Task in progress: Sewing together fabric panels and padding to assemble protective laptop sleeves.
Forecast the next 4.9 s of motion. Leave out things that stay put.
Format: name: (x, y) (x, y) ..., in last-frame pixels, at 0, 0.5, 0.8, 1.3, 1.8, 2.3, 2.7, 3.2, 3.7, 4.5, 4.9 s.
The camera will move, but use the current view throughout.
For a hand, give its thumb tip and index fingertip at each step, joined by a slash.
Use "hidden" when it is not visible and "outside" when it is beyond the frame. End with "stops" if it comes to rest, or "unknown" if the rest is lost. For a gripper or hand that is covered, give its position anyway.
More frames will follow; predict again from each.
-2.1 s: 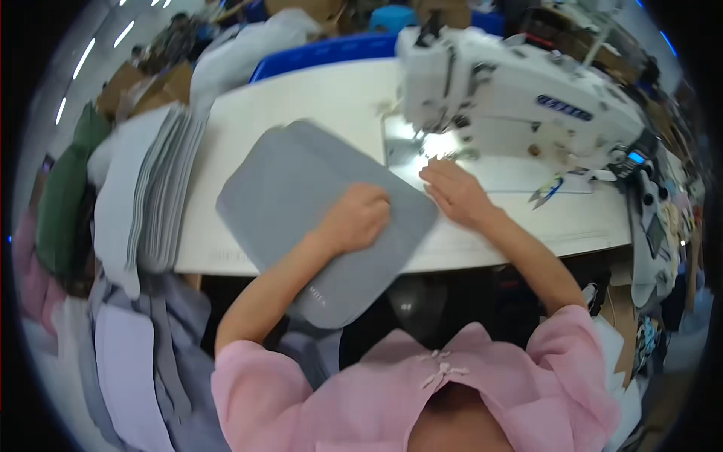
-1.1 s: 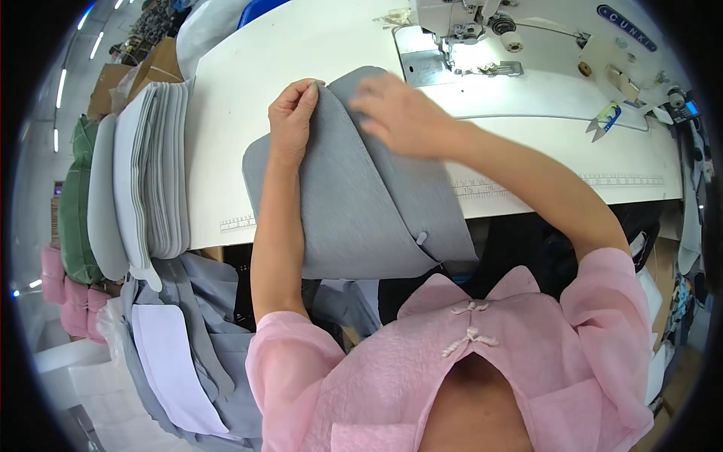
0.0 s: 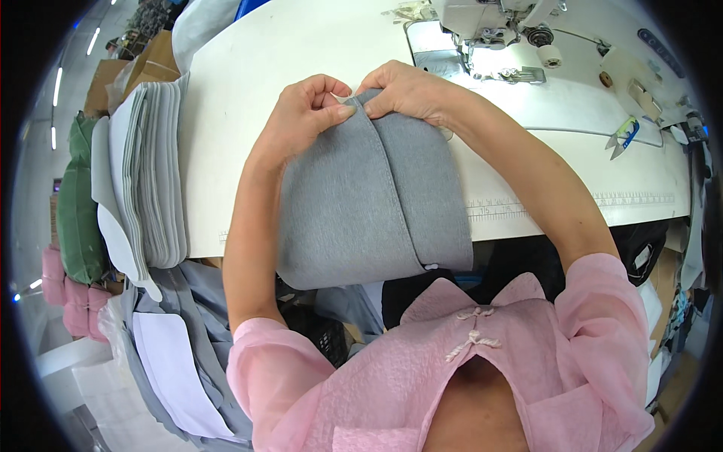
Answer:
gray zippered fabric panel: (367, 192) (359, 198) (362, 196) (358, 198) (366, 170) (372, 176) (338, 156) (350, 88) (351, 76) (309, 68) (311, 114)
left hand: (350, 107)/(346, 96) (353, 116)/(347, 115) (356, 118)/(351, 120) (352, 111)/(345, 109) (434, 86)/(428, 75) (429, 82)/(426, 70) (428, 106)/(430, 88) (437, 82)/(448, 74) (446, 71)/(456, 68) (181, 150)/(182, 144) (133, 187)/(129, 188)
right hand: (366, 117)/(355, 109) (371, 119)/(360, 111) (367, 126)/(365, 117) (368, 127)/(368, 118) (477, 111)/(458, 96) (474, 102)/(449, 92) (477, 109)/(450, 93) (482, 105)/(467, 87) (486, 98)/(474, 82) (363, 100)/(352, 91) (365, 138)/(349, 132)

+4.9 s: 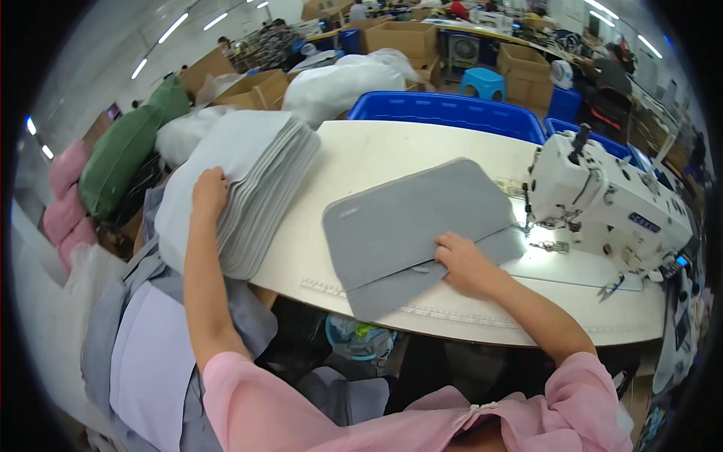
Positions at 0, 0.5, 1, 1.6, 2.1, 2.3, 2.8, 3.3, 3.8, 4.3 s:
gray zippered fabric panel: (418, 228) (459, 164) (467, 160) (370, 200) (390, 269) (404, 280) (400, 272) (395, 282) (413, 290) (423, 288)
light gray padding sheet: (215, 169) (222, 163) (355, 255) (403, 312) (454, 339) (454, 339) (454, 339) (454, 339) (485, 331) (484, 337)
left hand: (227, 179)/(222, 176) (251, 149)/(257, 156) (369, 267)/(371, 244) (419, 284)/(421, 256) (247, 186)/(249, 169) (423, 198)/(427, 182) (467, 208)/(458, 197) (440, 202)/(428, 204) (482, 221)/(469, 220) (490, 236)/(484, 229)
right hand: (447, 262)/(438, 253) (489, 210)/(479, 211) (490, 204)/(482, 207) (455, 228)/(435, 214) (431, 291)/(409, 288) (424, 305)/(407, 297) (433, 296)/(414, 283) (445, 288)/(458, 241) (471, 306)/(484, 270) (470, 323)/(474, 288)

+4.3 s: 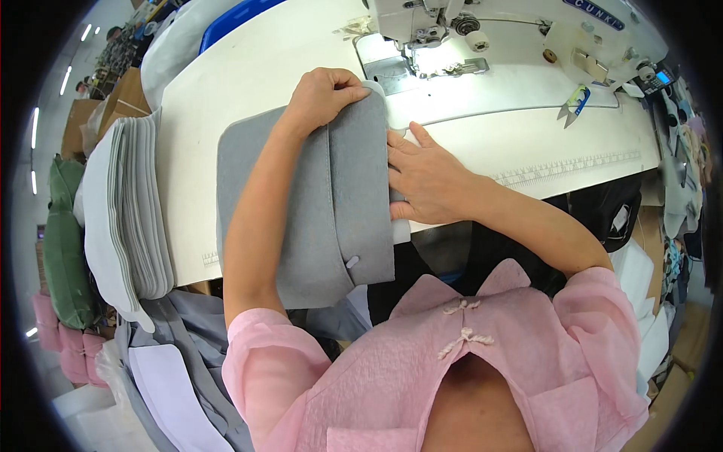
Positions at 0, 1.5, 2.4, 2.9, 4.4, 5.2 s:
gray zippered fabric panel: (311, 198) (321, 198) (355, 192) (359, 194) (364, 210) (369, 221)
light gray padding sheet: (400, 228) (387, 107) hidden hidden (455, 288) (353, 336)
left hand: (364, 94)/(356, 89) (359, 79)/(352, 76) (396, 60)/(387, 58) (394, 80)/(378, 55) (395, 291)/(431, 272) (422, 295)/(444, 274)
right hand: (387, 208)/(371, 165) (395, 184)/(386, 167) (442, 145)/(428, 133) (445, 151)/(430, 132) (440, 266)/(429, 259) (452, 257)/(437, 252)

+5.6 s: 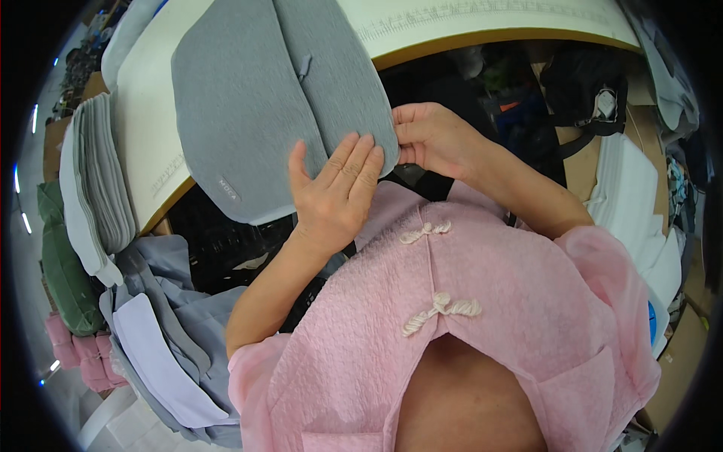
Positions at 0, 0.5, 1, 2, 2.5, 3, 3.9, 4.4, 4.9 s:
gray zippered fabric panel: (277, 99) (282, 86) (272, 87) (251, 21) (246, 37) (247, 38) (232, 13) (221, 5) (219, 28)
light gray padding sheet: (271, 216) (388, 104) (272, 219) (242, 173) (229, 152) (226, 152) (209, 102) (207, 82) (250, 90)
left hand: (368, 172)/(374, 151) (274, 180)/(263, 155) (203, 179)/(181, 173) (346, 33)/(348, 15) (336, 60)/(340, 40) (329, 60)/(341, 41) (314, 23)/(320, 12) outside outside
right hand: (385, 128)/(370, 127) (409, 161)/(395, 146) (411, 162)/(396, 147) (375, 34)/(368, 29) (367, 32)/(361, 29) (376, 43)/(363, 37) (345, 5)/(337, 4) outside outside

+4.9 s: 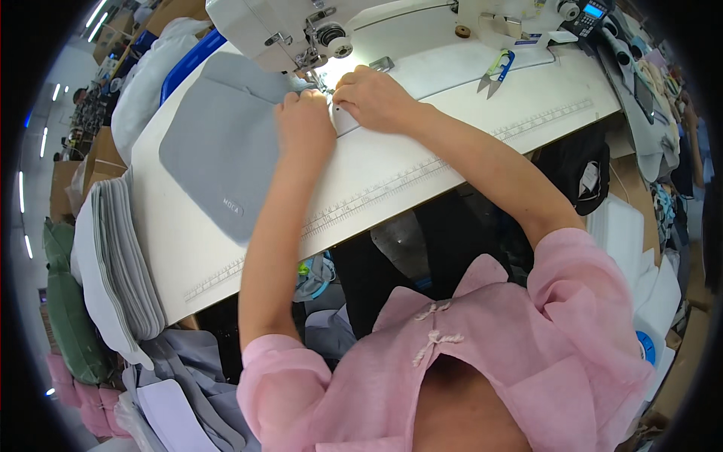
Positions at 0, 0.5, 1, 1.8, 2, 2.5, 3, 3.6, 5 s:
gray zippered fabric panel: (235, 141) (234, 164) (237, 168) (243, 171) (242, 172) (246, 172) (254, 185) (270, 184) (259, 186)
light gray padding sheet: (270, 212) (314, 225) (310, 232) (318, 212) (316, 216) (322, 226) (346, 262) (348, 249) (351, 223)
left hand: (319, 112)/(316, 106) (324, 116)/(316, 110) (317, 130)/(315, 117) (310, 124)/(311, 126) (311, 123)/(313, 123) (314, 121)/(314, 123) (326, 126)/(329, 113) (314, 115)/(315, 106) (321, 108)/(319, 99)
right hand: (341, 104)/(339, 101) (339, 105)/(333, 100) (336, 129)/(330, 120) (335, 166)/(328, 138) (334, 168)/(328, 141) (340, 144)/(335, 129) (345, 110)/(337, 103) (358, 153)/(359, 135) (366, 139)/(351, 124)

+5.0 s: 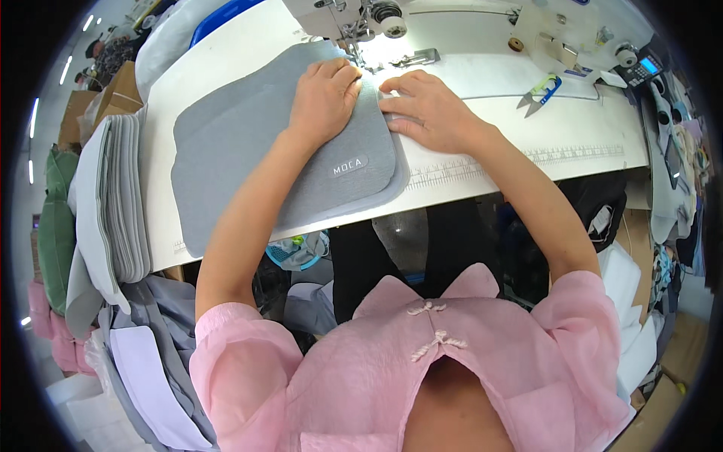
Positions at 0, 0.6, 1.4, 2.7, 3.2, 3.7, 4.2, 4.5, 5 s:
gray zippered fabric panel: (277, 147) (292, 147) (291, 149) (290, 154) (289, 154) (288, 154) (287, 155) (284, 151) (286, 145)
light gray padding sheet: (361, 205) (396, 181) (393, 181) (399, 179) (397, 182) (394, 186) (394, 180) (392, 184) (382, 195)
left hand: (357, 82)/(358, 73) (370, 187)/(370, 164) (362, 180)/(373, 169) (373, 186)/(381, 175) (370, 188)/(379, 174) (375, 186)/(381, 174) (373, 186)/(379, 165) (359, 175)/(378, 154) (363, 172)/(383, 150)
right hand: (396, 124)/(384, 106) (405, 167)/(396, 146) (411, 167)/(411, 158) (415, 164)/(409, 155) (418, 158)/(401, 151) (411, 157)/(405, 154) (400, 159)/(395, 153) (403, 167)/(395, 159) (406, 228)/(396, 185)

